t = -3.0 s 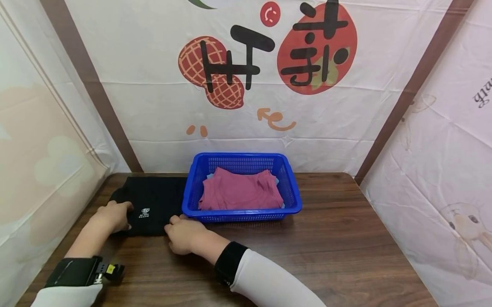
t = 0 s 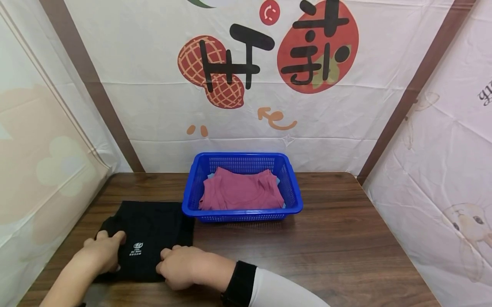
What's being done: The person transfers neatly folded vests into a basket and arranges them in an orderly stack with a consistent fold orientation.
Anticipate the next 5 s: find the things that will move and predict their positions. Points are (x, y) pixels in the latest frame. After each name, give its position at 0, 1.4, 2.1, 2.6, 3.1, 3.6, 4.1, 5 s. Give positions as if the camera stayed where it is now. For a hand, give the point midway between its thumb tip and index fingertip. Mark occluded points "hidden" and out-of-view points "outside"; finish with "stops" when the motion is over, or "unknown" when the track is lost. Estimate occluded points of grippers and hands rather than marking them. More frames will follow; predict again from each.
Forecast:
folded black vest with white logo: (147, 239) (146, 256) (148, 261) (152, 262) (160, 263) (169, 262) (178, 262) (198, 261)
left hand: (114, 256) (109, 277) (111, 284) (114, 287) (124, 288) (136, 288) (147, 287) (170, 285)
right hand: (153, 280) (151, 305) outside outside outside (180, 306) (192, 304) (216, 298)

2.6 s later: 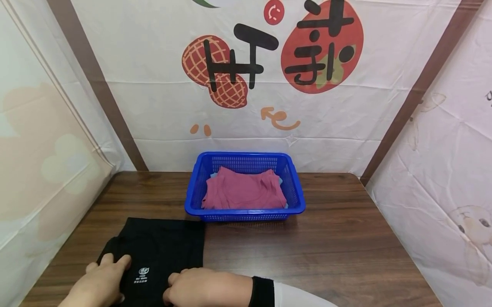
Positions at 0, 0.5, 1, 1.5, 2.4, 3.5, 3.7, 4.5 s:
folded black vest with white logo: (155, 260) (163, 261) (172, 261) (180, 261) (200, 260) (225, 260) (228, 260) (241, 260)
left hand: (118, 284) (128, 285) (139, 285) (150, 284) (172, 283) (197, 282) (200, 282) (215, 281)
right hand: outside (169, 306) (182, 304) (194, 302) (218, 297) (245, 293) (249, 293) (263, 290)

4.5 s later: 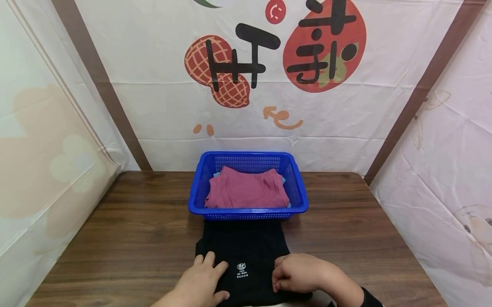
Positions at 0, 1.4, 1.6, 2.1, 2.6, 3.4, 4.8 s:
left hand: (218, 280) (196, 257) (198, 257) (201, 259) (201, 258) (202, 253) (198, 253)
right hand: (266, 288) (273, 249) (272, 250) (270, 252) (270, 251) (269, 245) (276, 246)

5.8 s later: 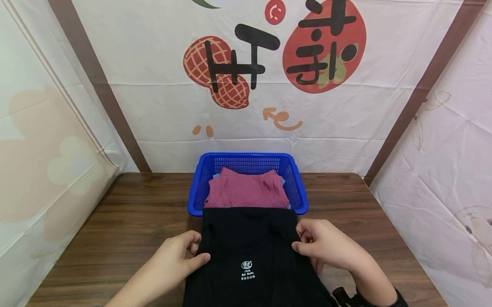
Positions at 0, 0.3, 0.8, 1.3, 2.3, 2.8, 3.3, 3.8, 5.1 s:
folded black vest with white logo: (251, 255) (251, 251) (251, 243) (252, 237) (250, 227) (250, 219) (249, 210) (250, 205) (250, 192)
left hand: (198, 252) (198, 246) (200, 235) (201, 230) (200, 219) (200, 210) (201, 201) (202, 194) (205, 181)
right hand: (285, 244) (284, 240) (285, 231) (284, 225) (280, 215) (277, 207) (275, 200) (275, 195) (273, 183)

